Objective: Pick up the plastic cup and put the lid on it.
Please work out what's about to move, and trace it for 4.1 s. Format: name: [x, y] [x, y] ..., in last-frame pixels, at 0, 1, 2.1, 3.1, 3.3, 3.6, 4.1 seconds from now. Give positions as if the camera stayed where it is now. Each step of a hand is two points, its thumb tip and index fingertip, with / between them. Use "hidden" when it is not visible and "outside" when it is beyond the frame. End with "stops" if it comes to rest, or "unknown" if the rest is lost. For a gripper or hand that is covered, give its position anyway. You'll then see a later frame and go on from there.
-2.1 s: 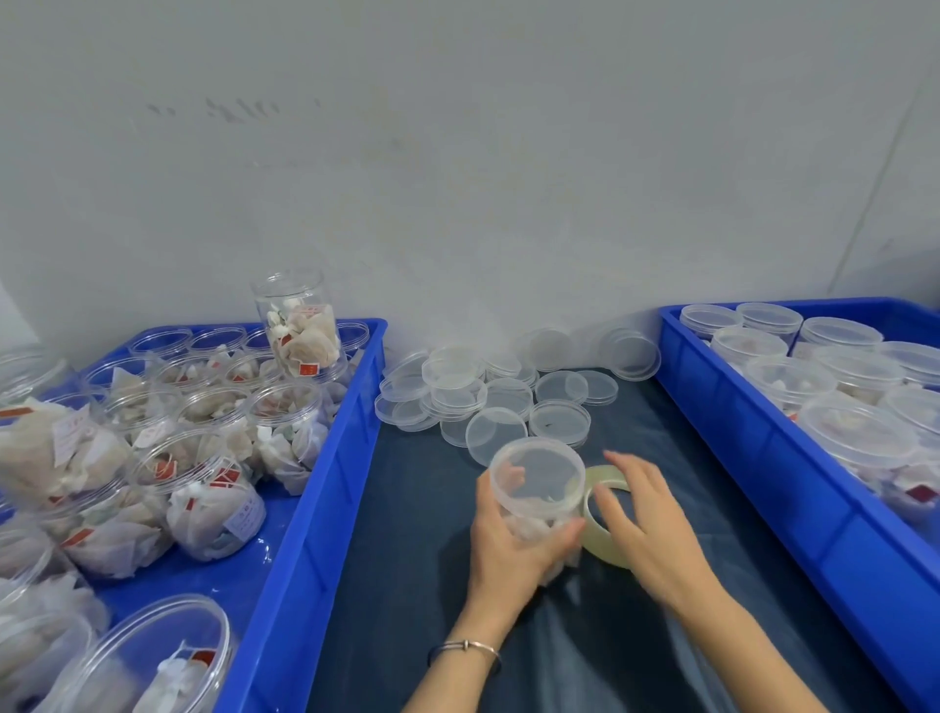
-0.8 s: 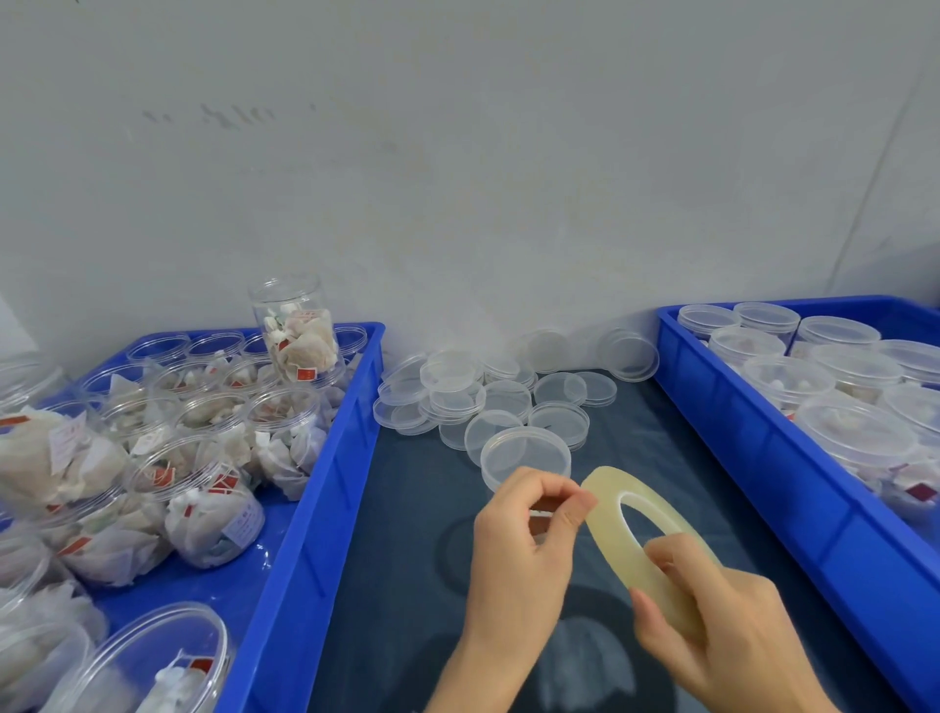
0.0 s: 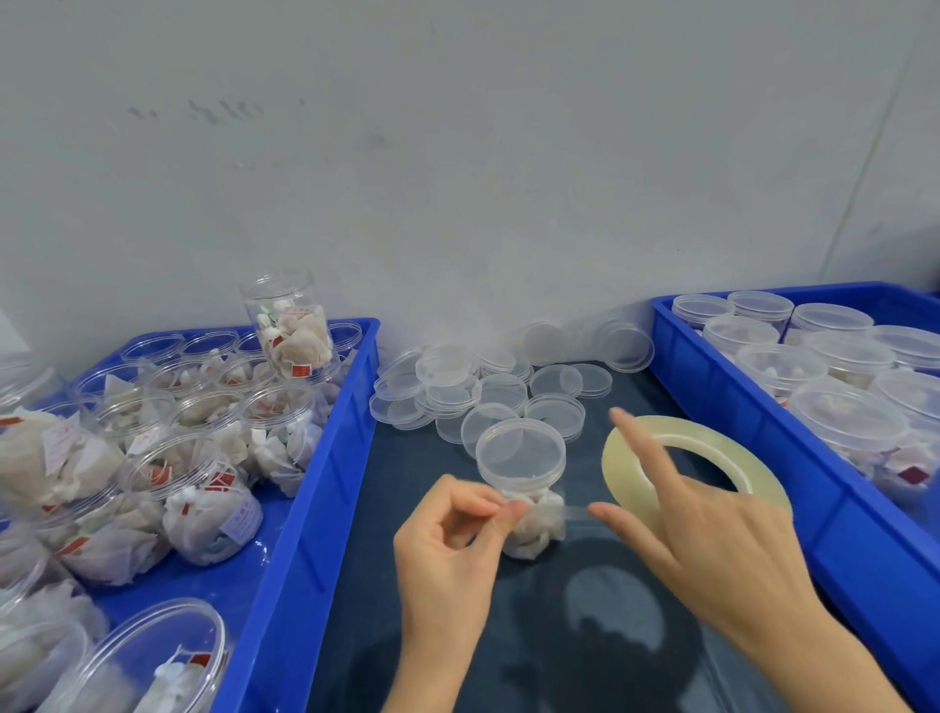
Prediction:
roll of clear yellowish tape: [696, 482] [650, 460] [639, 484] [612, 384] [581, 392] [578, 401] [625, 401]
left hand: [522, 508]/[498, 519] [501, 496]/[494, 504] [558, 502]/[504, 457] [546, 505]/[494, 461] [542, 508]/[494, 445] [534, 512]/[499, 425] [568, 465]/[508, 406]
right hand: [585, 502]/[603, 424] [558, 486]/[554, 463] [612, 485]/[614, 458] [578, 404]/[615, 402] [549, 410]/[584, 410] [563, 416]/[590, 426] [599, 426]/[625, 426]

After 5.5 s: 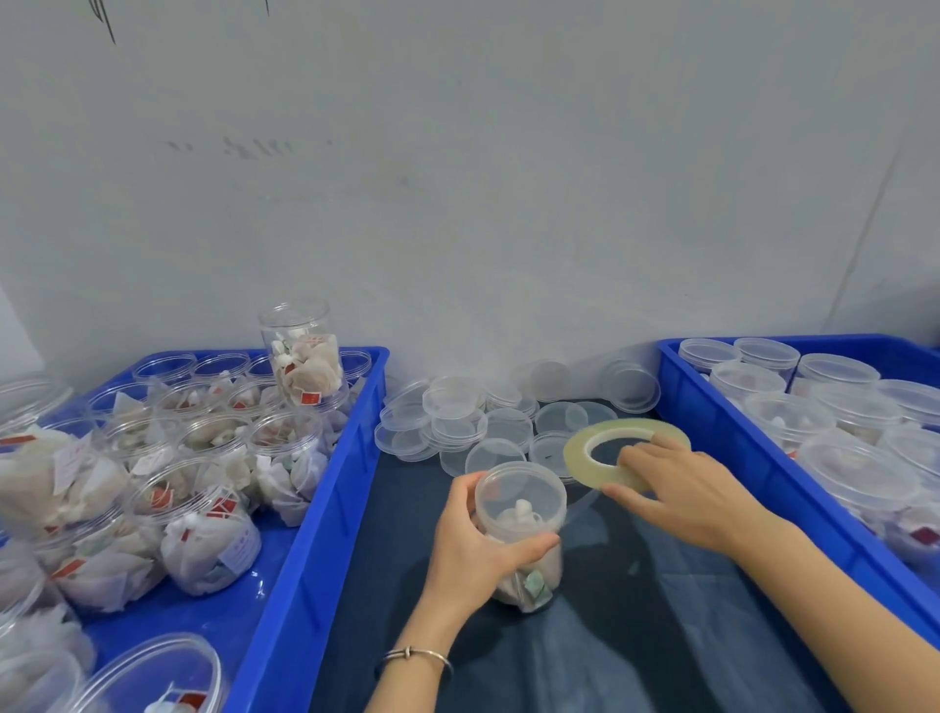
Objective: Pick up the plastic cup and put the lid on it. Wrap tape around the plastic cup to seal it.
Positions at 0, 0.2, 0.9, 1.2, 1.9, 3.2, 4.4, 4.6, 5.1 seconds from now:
roll of clear yellowish tape: [627, 454] [638, 446] [570, 455] [571, 452] [624, 461] [679, 515] [617, 552] stops
lidded clear plastic cup of sachets: [523, 535] [520, 534] [524, 542] [527, 540] [542, 537] [544, 522] [601, 492] [828, 434] outside
left hand: [557, 549]/[504, 481] [547, 553]/[502, 484] [515, 567]/[521, 482] [525, 568]/[528, 480] [590, 524]/[572, 471] [581, 495]/[584, 472] [639, 492]/[633, 441] [849, 478]/[807, 371] outside/[865, 480]
right hand: [602, 476]/[628, 480] [641, 488]/[646, 478] [557, 476]/[584, 483] [566, 483]/[580, 489] [599, 494]/[617, 493] [606, 527]/[639, 552] [573, 515]/[589, 443] [756, 464]/[829, 376] [923, 519]/outside

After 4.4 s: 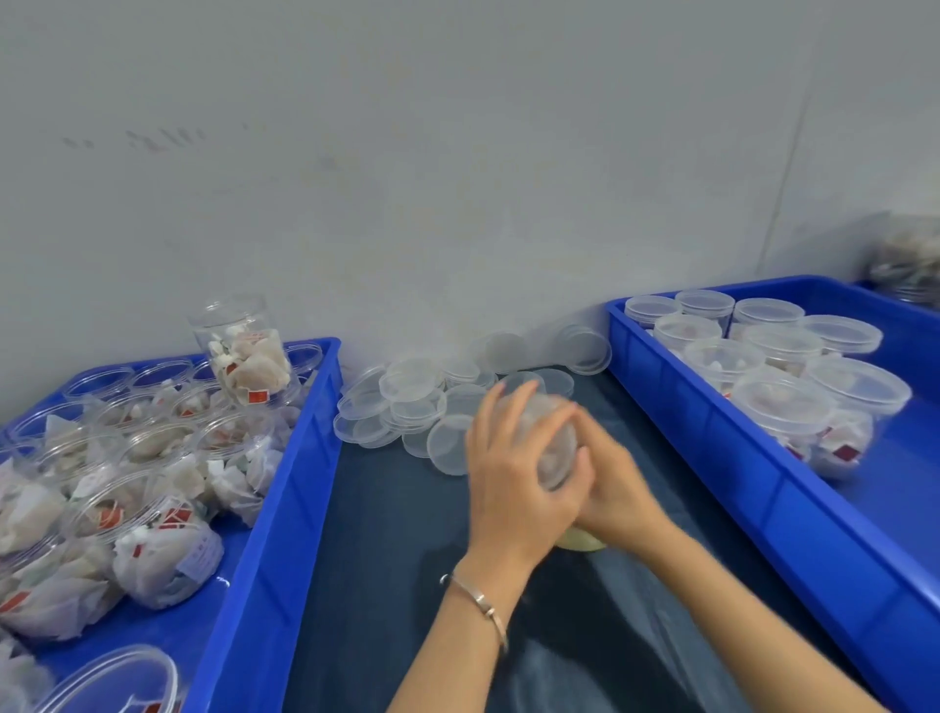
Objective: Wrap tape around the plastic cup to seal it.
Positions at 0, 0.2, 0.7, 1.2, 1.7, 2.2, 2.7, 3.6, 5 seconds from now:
lidded clear plastic cup of sachets: [540, 448] [734, 366] [900, 433] [875, 440] [822, 426] hidden hidden hidden hidden
clear plastic cup of sachets: [151, 541] [151, 541] [151, 541] [151, 541] [151, 541] [173, 519] [203, 453] [526, 527] [527, 524]
round translucent plastic lid: [454, 444] [454, 444] [454, 444] [454, 444] [454, 444] [454, 444] [454, 444] [456, 443] [514, 485]
left hand: [581, 445]/[572, 397] [759, 405]/[717, 310] [899, 538]/[786, 408] unknown
right hand: [524, 476]/[533, 405] [685, 404]/[741, 314] [836, 436]/[913, 411] [846, 468]/[902, 449] [599, 394]/[590, 334] [226, 512]/[220, 447] [171, 497]/[227, 421] [478, 588]/[520, 485] [473, 590]/[511, 497]

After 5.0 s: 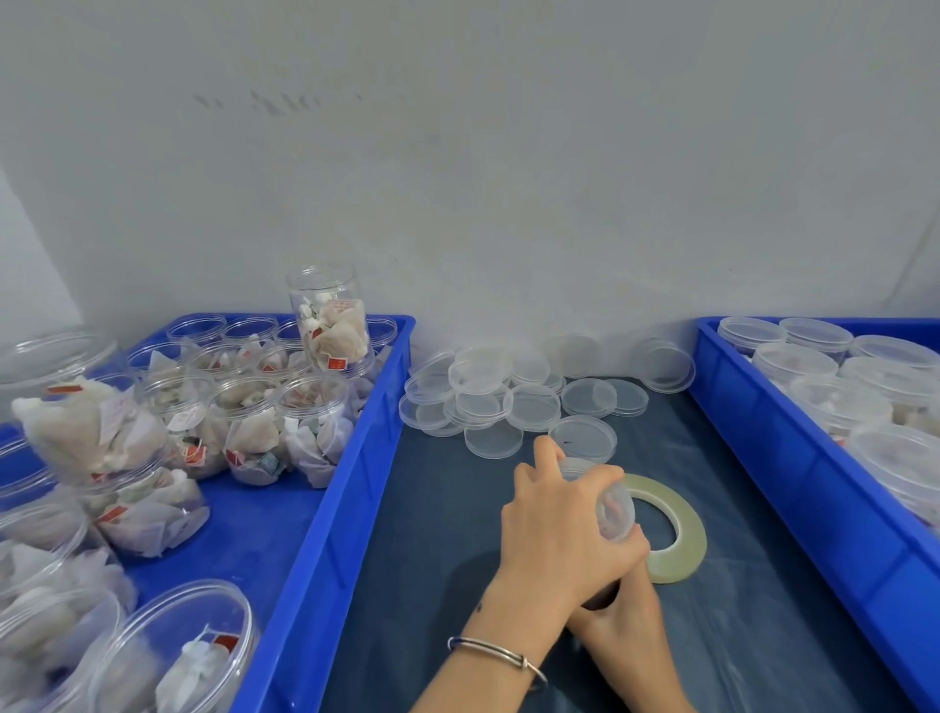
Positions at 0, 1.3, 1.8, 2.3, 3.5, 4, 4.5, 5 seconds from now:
roll of clear yellowish tape: [649, 528] [649, 528] [649, 528] hidden [701, 540] [660, 536] [682, 561] [684, 566]
clear plastic cup of sachets: [590, 541] [575, 547] [573, 547] [571, 546] [564, 516] stops
round translucent plastic lid: [587, 500] [577, 499] [577, 497] [572, 503] [563, 474] stops
left hand: [640, 525]/[626, 462] [599, 549]/[591, 503] [618, 571]/[572, 496] [608, 585]/[567, 494] [554, 466]/[563, 444] [616, 502]/[608, 471] [609, 503]/[621, 521] [640, 556]/[615, 514]
right hand: [534, 600]/[580, 511] [522, 533]/[560, 508] [500, 524]/[531, 468] [528, 533]/[507, 461] [701, 490]/[700, 537] [628, 567]/[644, 561] [651, 602]/[668, 576] [650, 607]/[675, 585]

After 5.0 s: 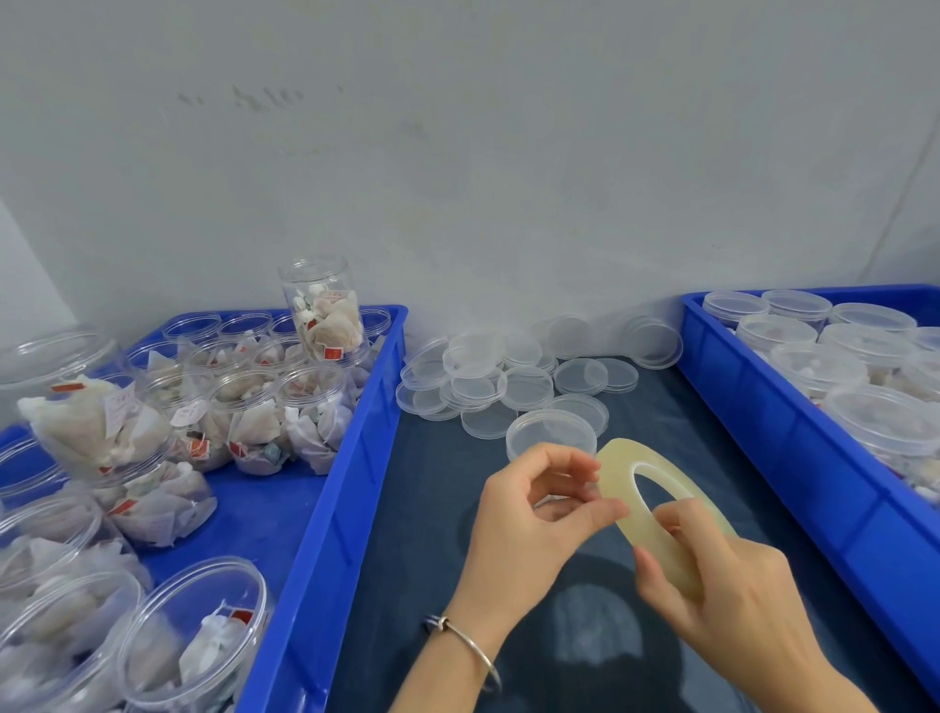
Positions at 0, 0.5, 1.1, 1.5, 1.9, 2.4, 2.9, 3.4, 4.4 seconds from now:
roll of clear yellowish tape: [667, 517] [726, 487] [683, 463] [680, 466] [676, 467] [685, 470] [678, 470] [661, 513] [623, 414]
clear plastic cup of sachets: [554, 476] [554, 476] [551, 480] [551, 480] [552, 479] [561, 474] [558, 470] [558, 473] [549, 510]
round translucent plastic lid: [551, 440] [551, 440] [550, 442] [551, 442] [554, 442] [564, 436] [558, 436] [554, 435] [547, 472]
left hand: [626, 512]/[602, 475] [559, 502]/[552, 512] [518, 491]/[519, 496] [517, 489]/[517, 494] [517, 483]/[517, 487] [528, 467]/[506, 440] [591, 511]/[558, 425] [587, 496]/[551, 435] [556, 550]/[537, 478]
right hand: [637, 557]/[659, 535] [634, 509]/[652, 417] [595, 462]/[582, 440] [593, 457]/[582, 441] [594, 453]/[583, 447] [593, 470]/[592, 451] [590, 478]/[571, 426] [666, 527]/[683, 551] [590, 432]/[626, 440]

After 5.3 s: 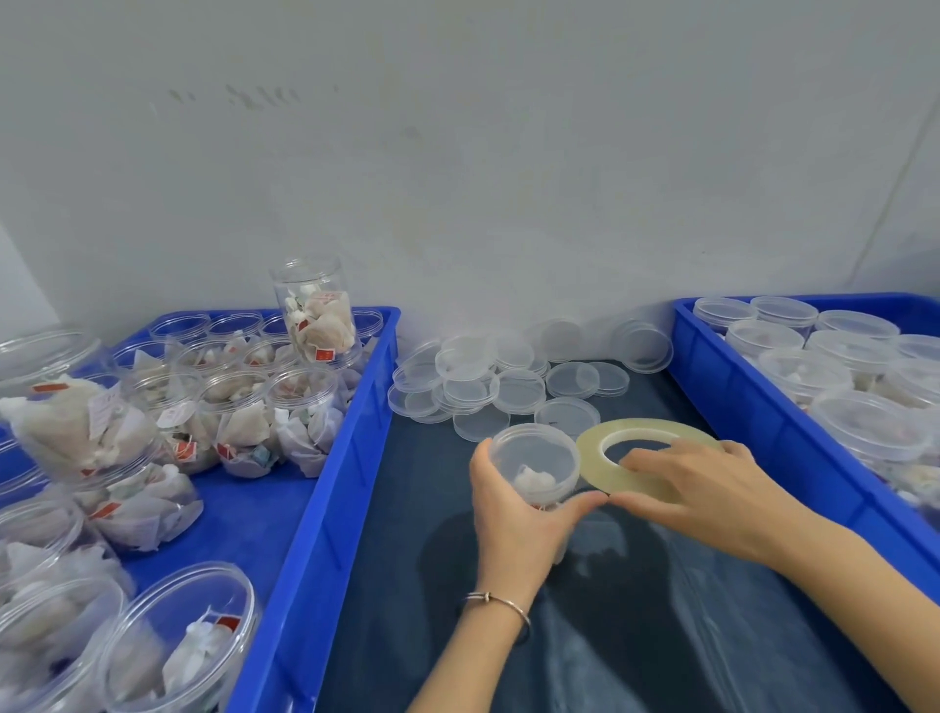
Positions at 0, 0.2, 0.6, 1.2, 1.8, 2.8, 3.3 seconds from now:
roll of clear yellowish tape: [646, 459] [660, 453] [702, 443] [619, 425] [645, 428] [643, 431] [642, 441]
clear plastic cup of sachets: [535, 492] [540, 494] [541, 500] [553, 510] stops
round translucent plastic lid: [533, 460] [536, 457] [538, 464] [555, 473] [552, 468] stops
left hand: [610, 505]/[520, 439] [591, 500]/[519, 441] [579, 515]/[523, 447] [552, 528]/[536, 431] [618, 484]/[570, 427] [600, 472]/[589, 450] [603, 474]/[589, 450]
right hand: [610, 486]/[622, 478] [619, 493]/[659, 489] [684, 472]/[722, 486] [608, 447]/[630, 457] [617, 472]/[634, 464] [618, 465]/[657, 474] [618, 476]/[666, 483]

